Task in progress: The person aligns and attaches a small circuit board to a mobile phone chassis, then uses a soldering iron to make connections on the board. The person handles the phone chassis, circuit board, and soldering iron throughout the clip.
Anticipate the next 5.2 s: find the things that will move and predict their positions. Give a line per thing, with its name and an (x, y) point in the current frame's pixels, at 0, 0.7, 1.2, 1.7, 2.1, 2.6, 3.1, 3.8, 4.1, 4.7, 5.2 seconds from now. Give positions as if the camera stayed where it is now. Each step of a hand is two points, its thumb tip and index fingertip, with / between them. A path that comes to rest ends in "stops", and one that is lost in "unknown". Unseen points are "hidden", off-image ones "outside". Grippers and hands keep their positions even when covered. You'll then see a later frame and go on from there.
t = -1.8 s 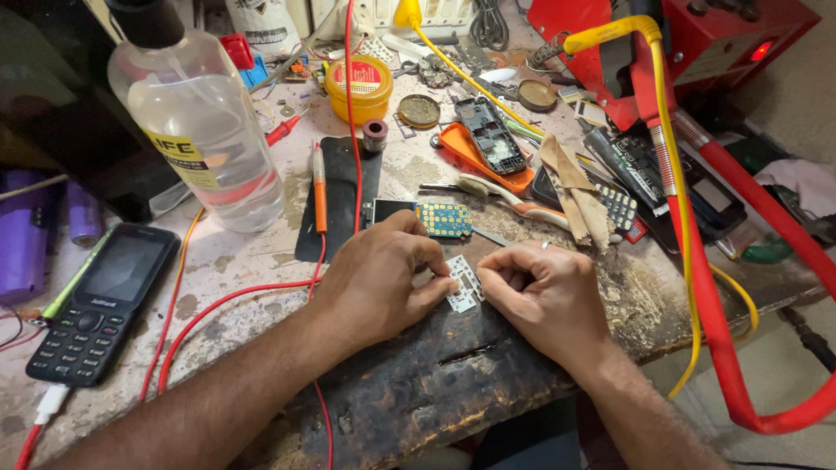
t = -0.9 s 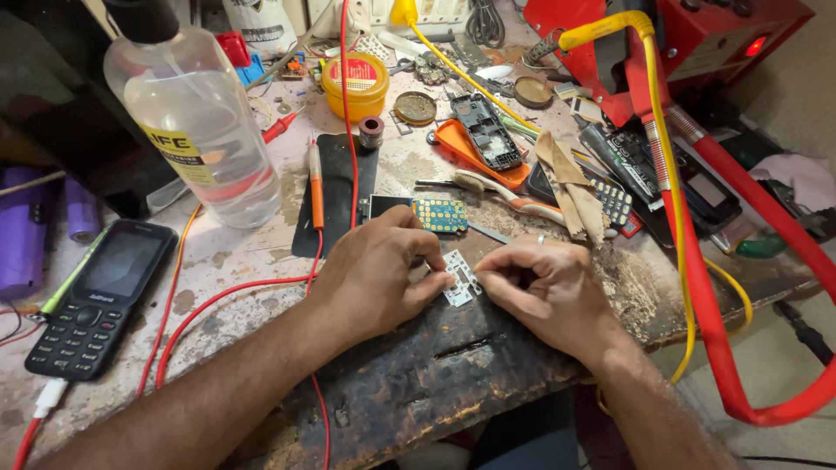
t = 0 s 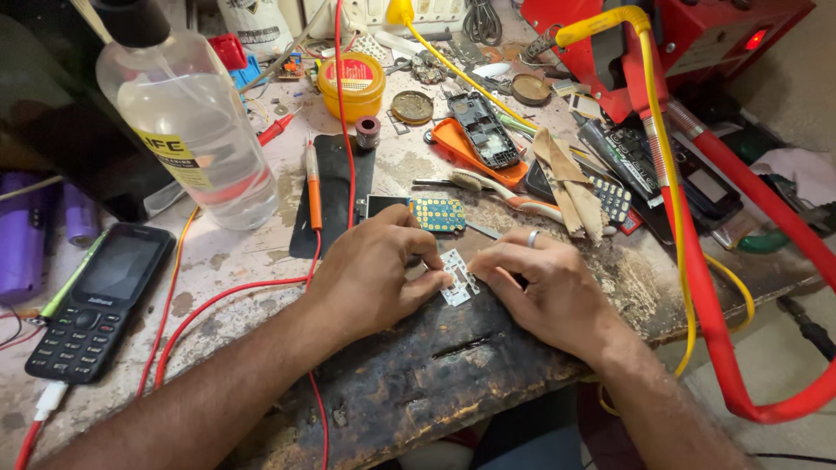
left hand: (448, 284)/(434, 270) (446, 283)/(431, 269) (449, 282)/(453, 271) (458, 283)/(442, 271) stops
right hand: (485, 269)/(478, 261) (490, 276)/(488, 270) (495, 273)/(489, 261) (493, 261)/(491, 241) (485, 260)/(484, 254) (484, 269)/(483, 258) (484, 271)/(481, 260) (487, 274)/(485, 266) stops

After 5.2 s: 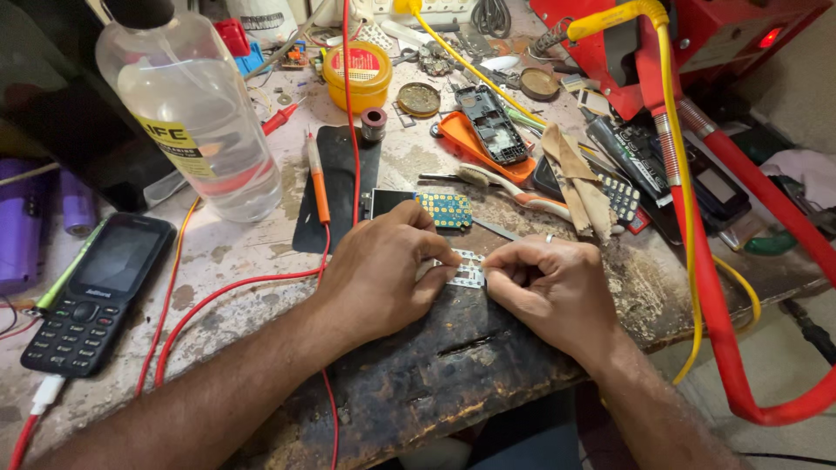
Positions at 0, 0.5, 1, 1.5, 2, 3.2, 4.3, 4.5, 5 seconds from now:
white keypad dome sheet: (462, 269) (461, 267) (461, 267) (463, 267) (462, 271) (461, 272) (469, 267) (462, 273) (509, 221)
left hand: (446, 275)/(450, 263) (448, 275)/(449, 265) (446, 275)/(448, 264) (461, 284)/(443, 273) (434, 280)/(445, 272) (443, 273)/(436, 241) (424, 233)/(419, 145) (426, 232)/(420, 151) (427, 240)/(425, 150)
right hand: (490, 271)/(490, 263) (491, 266)/(491, 258) (492, 268)/(491, 261) (495, 261)/(494, 250) (491, 256)/(489, 247) (521, 243)/(525, 232) (475, 278)/(472, 238) (474, 286)/(473, 263) (513, 235)/(521, 170)

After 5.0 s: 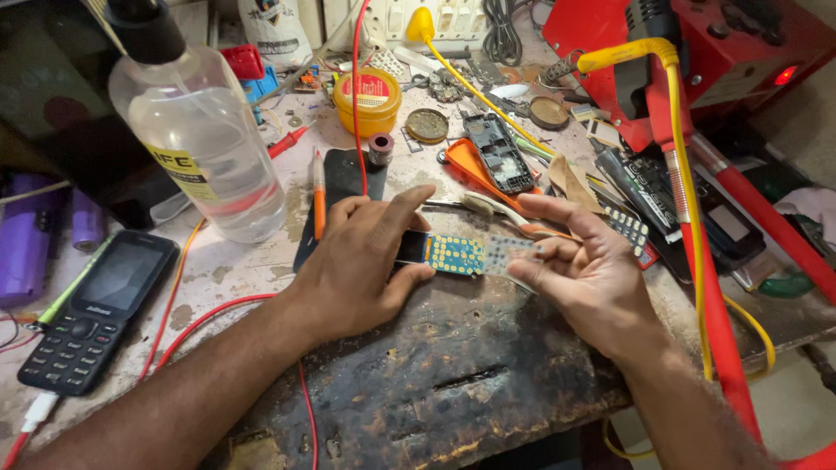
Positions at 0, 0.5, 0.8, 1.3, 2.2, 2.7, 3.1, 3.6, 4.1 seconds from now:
white keypad dome sheet: (511, 257) (485, 264) (460, 272) (472, 230) (462, 230) (460, 232) stops
phone circuit board with screen: (431, 251) (436, 266) (435, 264) (458, 198) (450, 202) stops
left hand: (428, 274)/(428, 187) (431, 288)/(436, 188) (431, 291)/(442, 189) (423, 215)/(393, 153) (448, 244)/(442, 199) (445, 239)/(443, 197) stops
right hand: (515, 272)/(524, 206) (482, 263)/(483, 250) (483, 281)/(471, 255) (490, 224)/(486, 213) (488, 232)/(493, 210) (479, 234)/(484, 219) (480, 234)/(482, 223) stops

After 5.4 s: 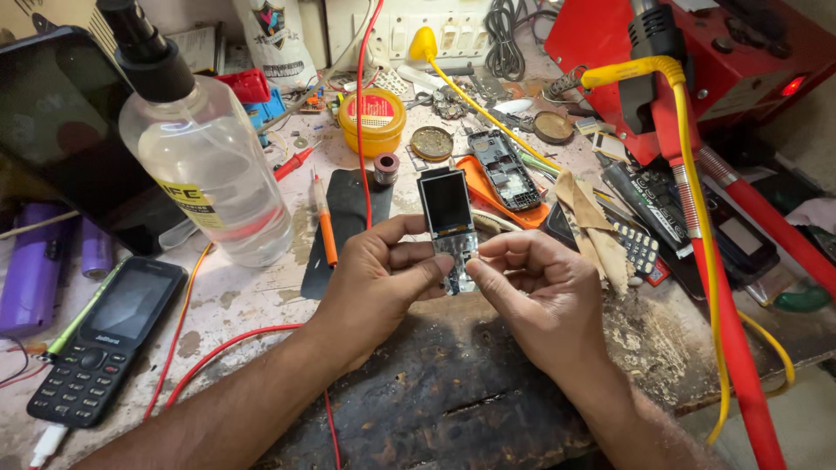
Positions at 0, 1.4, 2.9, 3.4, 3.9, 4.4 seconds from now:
white keypad dome sheet: (458, 262) (460, 270) (466, 275) (466, 278) (451, 260) (451, 258)
left hand: (445, 262)/(447, 230) (448, 267)/(451, 238) (456, 275)/(465, 247) (454, 268)/(465, 245) (442, 252)/(441, 234) (443, 253)/(441, 230)
right hand: (475, 268)/(482, 255) (476, 254)/(473, 243) (485, 254)/(477, 250) (477, 258)/(475, 251) (467, 283)/(463, 250) (471, 278)/(463, 247)

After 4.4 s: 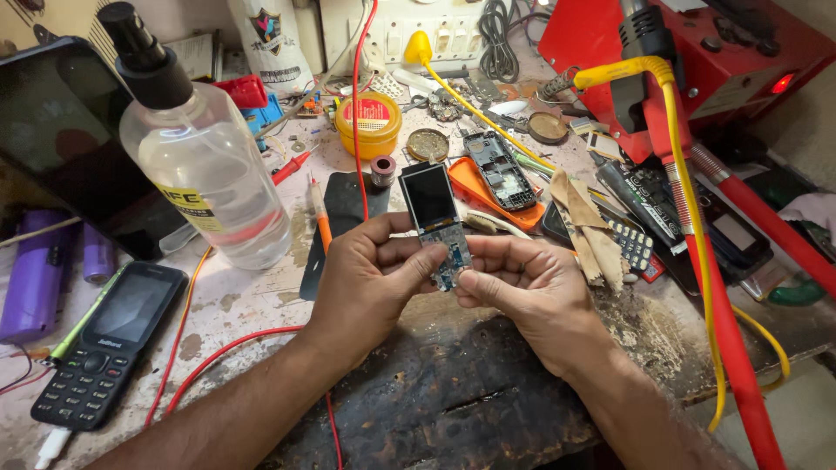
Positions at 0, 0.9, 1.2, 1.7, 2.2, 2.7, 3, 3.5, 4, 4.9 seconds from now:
white keypad dome sheet: (448, 257) (448, 256) (453, 258) (454, 253) (449, 249) (443, 249) (444, 249) (440, 248) (433, 254) (429, 277)
phone circuit board with screen: (438, 226) (438, 225) (445, 228) (448, 223) (442, 221) (437, 221) (438, 223) (434, 222) (426, 234) (416, 244)
left hand: (440, 252)/(438, 229) (441, 249)/(434, 226) (445, 253)/(445, 226) (452, 270)/(450, 241) (447, 266)/(445, 237) (449, 264)/(444, 255) (454, 267)/(446, 258) (448, 260)/(440, 261) (455, 274)/(450, 259) (444, 252)/(438, 266)
right hand: (469, 277)/(460, 246) (474, 268)/(462, 244) (473, 261)/(468, 247) (476, 258)/(467, 243) (468, 271)/(459, 242) (468, 273)/(459, 243) (473, 268)/(463, 243) (473, 272)/(460, 243) (466, 276)/(473, 244) (461, 290)/(469, 252)

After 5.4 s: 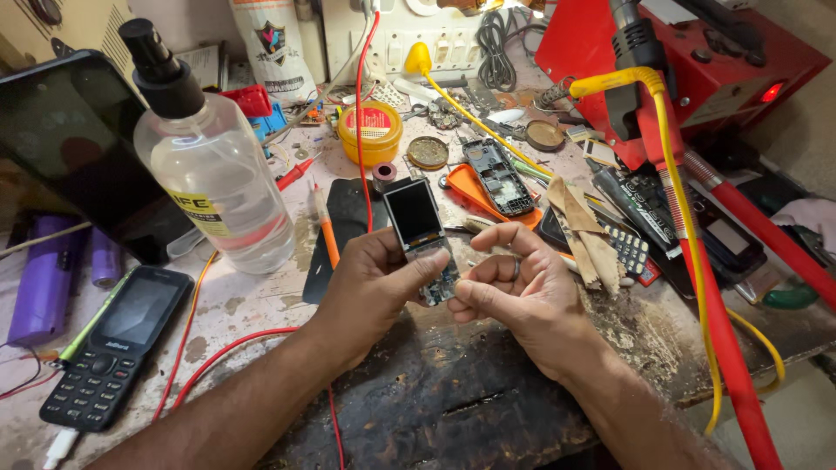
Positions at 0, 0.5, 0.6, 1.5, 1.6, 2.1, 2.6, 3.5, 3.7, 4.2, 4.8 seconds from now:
white keypad dome sheet: (434, 275) (439, 284) (439, 285) (441, 277) (439, 277) (454, 248) (458, 247) (458, 267) (458, 267) (457, 282) (467, 266)
phone circuit board with screen: (423, 242) (429, 250) (429, 250) (431, 245) (431, 244) (452, 221) (456, 219) (457, 240) (454, 239) (456, 249) (470, 239)
left hand: (442, 257)/(446, 259) (441, 259)/(446, 269) (441, 259)/(448, 268) (445, 255)/(449, 267) (447, 255)/(450, 264) (453, 267)/(456, 263) (456, 274)/(464, 257) (445, 257)/(438, 265) (442, 256)/(432, 266) (449, 260)/(444, 271) (455, 270)/(457, 262)
right hand: (468, 284)/(474, 246) (460, 279)/(460, 249) (459, 278)/(459, 245) (452, 293)/(453, 238) (453, 293)/(458, 237) (468, 270)/(473, 225) (470, 266)/(467, 229) (458, 282)/(455, 264) (462, 282)/(454, 262) (472, 259)/(457, 267) (465, 275)/(463, 261)

